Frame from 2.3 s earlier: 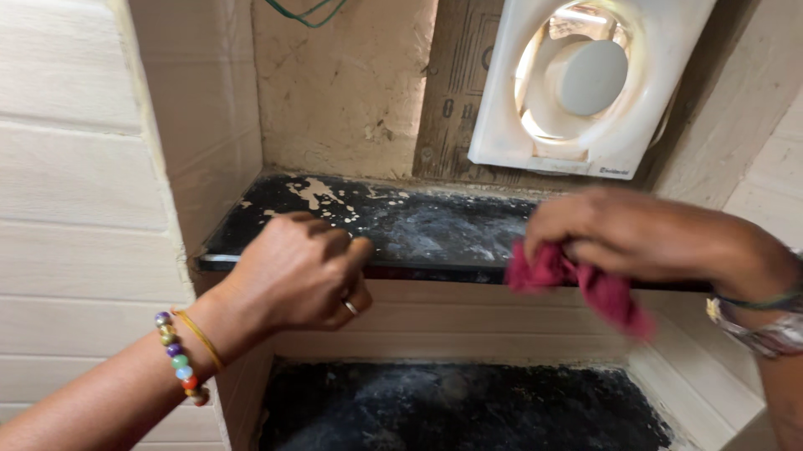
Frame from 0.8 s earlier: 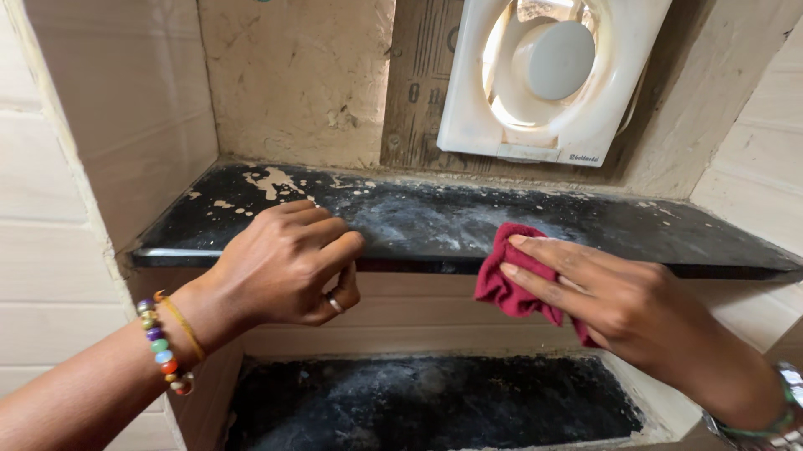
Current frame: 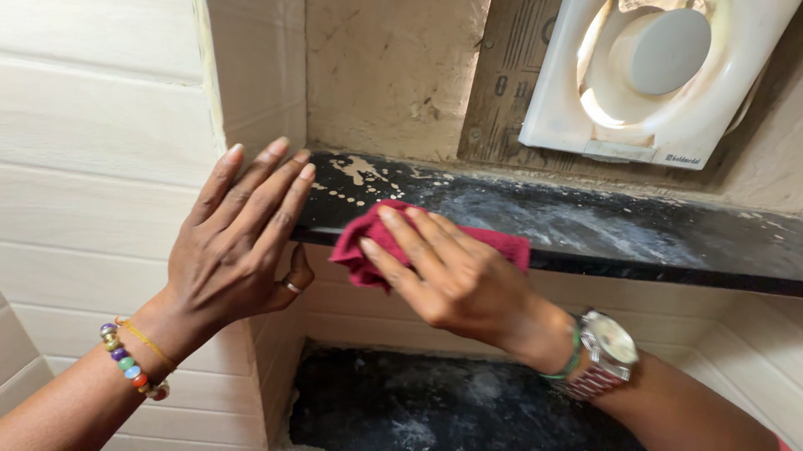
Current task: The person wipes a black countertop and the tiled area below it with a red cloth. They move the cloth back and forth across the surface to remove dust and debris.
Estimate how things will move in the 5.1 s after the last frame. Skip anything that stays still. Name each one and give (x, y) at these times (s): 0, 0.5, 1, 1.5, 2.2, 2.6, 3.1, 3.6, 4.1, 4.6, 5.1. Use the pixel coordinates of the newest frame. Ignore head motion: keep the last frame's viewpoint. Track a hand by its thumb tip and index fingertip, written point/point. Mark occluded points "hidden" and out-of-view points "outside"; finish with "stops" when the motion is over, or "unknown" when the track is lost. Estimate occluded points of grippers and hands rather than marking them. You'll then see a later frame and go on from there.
red cloth: (408, 247) (358, 234) (355, 228) (359, 207) (337, 154) (344, 182) (357, 209) (383, 157) (348, 181) (351, 193) (381, 186)
left hand: (301, 243)/(308, 166) (292, 247)/(303, 172) (294, 246)/(297, 170) (290, 252)/(299, 174) (291, 250)/(296, 189) (294, 256)/(288, 183) (320, 272)/(294, 184) (332, 304)/(296, 189) (333, 300)/(294, 186) (334, 300)/(294, 187) (332, 308)/(293, 186)
right hand: (399, 270)/(372, 236) (380, 201)/(339, 206) (341, 198)/(317, 185) (335, 186)/(319, 174) (343, 152)/(319, 130) (321, 171)/(304, 156) (315, 179)/(299, 161) (381, 147)/(362, 128) (334, 170)/(304, 155) (333, 178)/(301, 157) (373, 174)/(356, 164)

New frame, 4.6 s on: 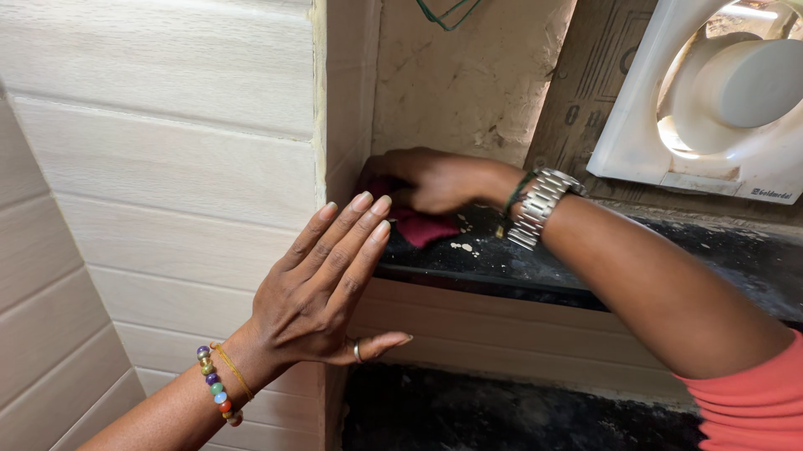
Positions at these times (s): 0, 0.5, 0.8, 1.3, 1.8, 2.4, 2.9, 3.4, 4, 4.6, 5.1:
red cloth: (412, 218) (450, 215) (424, 268) (400, 195) (507, 350) (439, 231) (454, 207) (415, 237) (447, 224) (448, 214) (408, 258)
left hand: (412, 337)/(380, 224) (410, 345)/(378, 222) (412, 344)/(376, 224) (415, 350)/(379, 227) (405, 361)/(373, 223) (403, 279)/(430, 224) (406, 238)/(447, 211) (356, 236)/(388, 238) (425, 221)/(434, 215) (421, 232)/(409, 230) (382, 245)/(434, 248)
right hand: (395, 204)/(364, 181) (445, 204)/(423, 192) (418, 250)/(392, 225) (397, 181)/(367, 163) (494, 326)/(440, 328) (448, 220)/(424, 189) (545, 287)/(561, 238) (554, 281)/(581, 243) (548, 281)/(574, 248) stops

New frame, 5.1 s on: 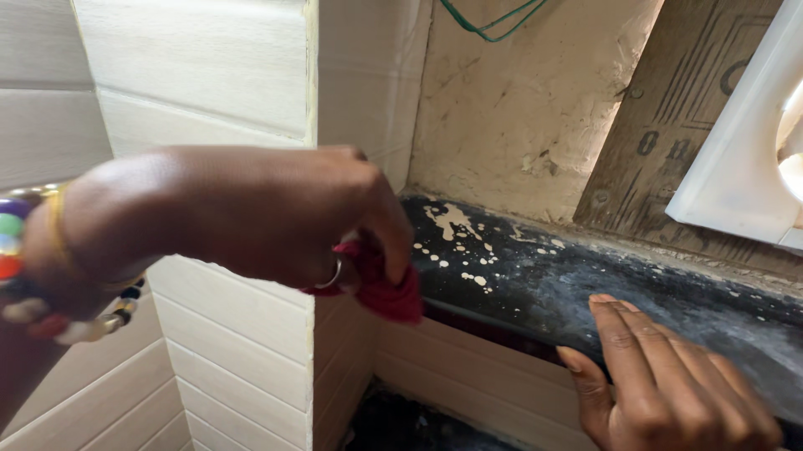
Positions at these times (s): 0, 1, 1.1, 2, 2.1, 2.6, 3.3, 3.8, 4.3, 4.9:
red cloth: (380, 283) hidden hidden (486, 203) (514, 212) (555, 242) (599, 255) (595, 275) (524, 231) (560, 205)
left hand: (355, 265)/(413, 278) (459, 204)/(465, 190) (462, 203)/(474, 190) (513, 201)/(522, 195) (530, 219)/(545, 217) (576, 254)/(599, 255) (588, 240)/(584, 185) (418, 314)/(401, 251) (404, 292)/(402, 234) (390, 283)/(401, 230)
right hand: (571, 342)/(608, 308) (569, 340)/(607, 309) (567, 341)/(604, 311) (666, 365)/(675, 307) (726, 343)/(724, 291) (752, 254)/(756, 254) (595, 235)/(578, 213) (593, 263)/(552, 238) (545, 237)/(501, 218) (586, 218)/(540, 190)

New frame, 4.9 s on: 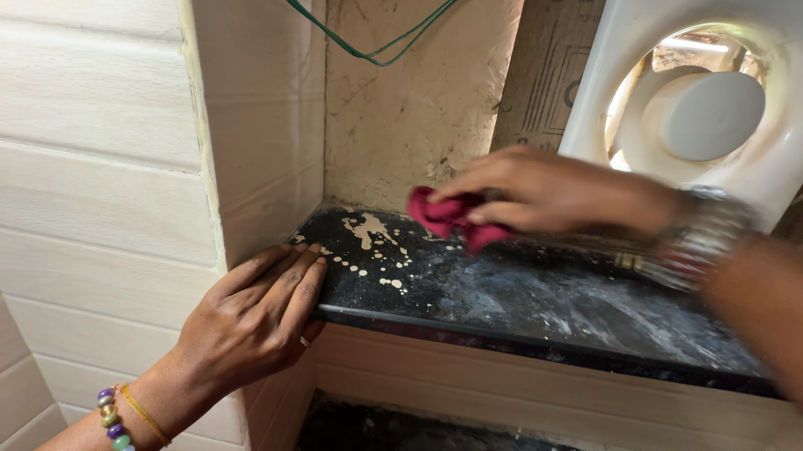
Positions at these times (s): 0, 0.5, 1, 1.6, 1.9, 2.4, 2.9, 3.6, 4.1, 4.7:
red cloth: (454, 215) (452, 319) (369, 218) (336, 332) (395, 224) (514, 361) (352, 202) (442, 230) (481, 234) (718, 414)
left hand: (311, 308)/(315, 257) (313, 308)/(311, 258) (312, 315)/(313, 257) (287, 341)/(256, 207) (310, 342)/(309, 210) (339, 322)/(344, 210) (318, 302)/(320, 244) (314, 305)/(317, 244) (311, 314)/(312, 241) (333, 319)/(327, 228)
right hand: (475, 225)/(438, 204) (501, 316)/(444, 320) (379, 225)/(347, 197) (377, 305)/(341, 327) (424, 225)/(379, 213) (540, 337)/(492, 349) (372, 195)/(336, 178) (461, 221)/(415, 222) (495, 230)/(453, 217) (740, 387)/(656, 379)

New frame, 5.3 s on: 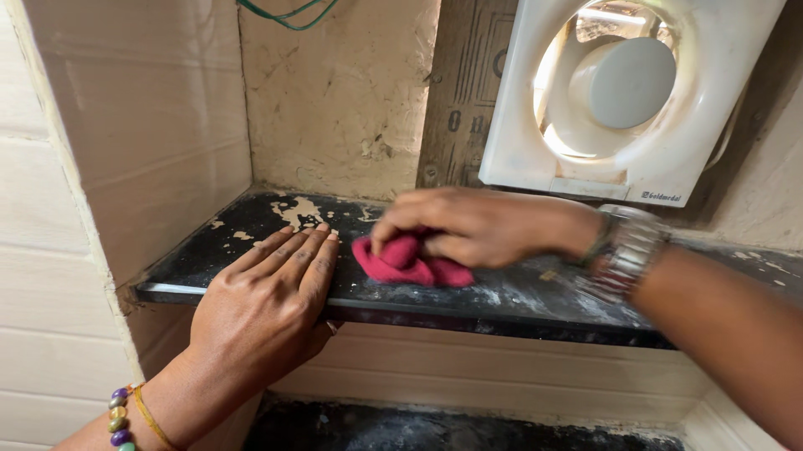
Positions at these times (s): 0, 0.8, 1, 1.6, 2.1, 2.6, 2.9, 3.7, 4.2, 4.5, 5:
red cloth: (408, 262) (342, 207) (324, 211) (362, 219) (301, 256) (455, 354) (393, 230) (530, 285) (497, 237) (472, 233) (685, 298)
left hand: (327, 325)/(329, 235) (223, 283)/(234, 227) (215, 278)/(230, 224) (267, 310)/(208, 211) (264, 321)/(201, 209) (256, 361)/(205, 200) (323, 345)/(300, 228) (350, 330)/(328, 252) (409, 328)/(374, 238) (391, 331)/(383, 243) (395, 328)/(385, 241)
right hand: (434, 260)/(386, 261) (344, 200)/(313, 178) (335, 210)/(294, 196) (352, 206)/(331, 188) (279, 231)/(271, 231) (476, 330)/(436, 354) (398, 216)/(355, 202) (551, 284)/(510, 284) (539, 228)/(471, 215) (507, 229)/(443, 224) (708, 298)/(638, 286)

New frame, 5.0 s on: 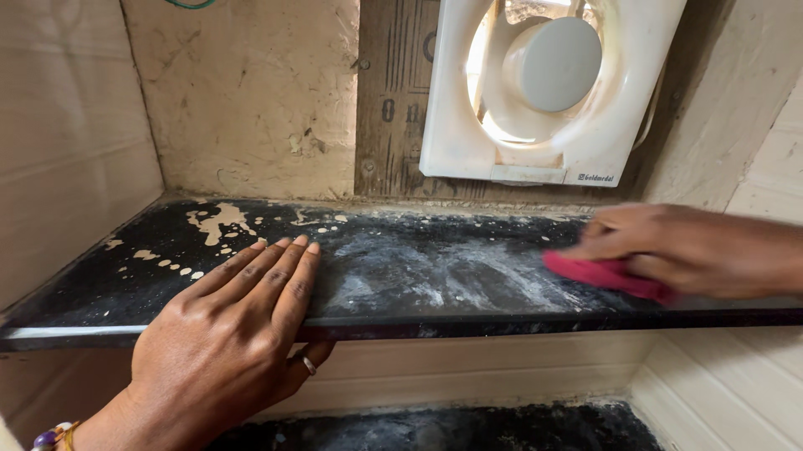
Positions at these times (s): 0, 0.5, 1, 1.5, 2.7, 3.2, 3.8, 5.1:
red cloth: (605, 274) (395, 275) (707, 329) (446, 233) (523, 238) (631, 254) (600, 290) (722, 310)
left hand: (324, 336)/(306, 243) (314, 329)/(302, 241) (342, 344)/(307, 245) (434, 259)/(434, 146) (517, 242)/(489, 242) (619, 255)/(630, 252) (590, 299)/(595, 294) (727, 305)/(734, 280)
right hand: (623, 273)/(565, 266) (448, 264)/(354, 274) (708, 338)/(651, 310) (425, 243)/(418, 220) (704, 282)/(663, 271) (700, 286)/(666, 271) (690, 291)/(654, 276) outside/(794, 284)

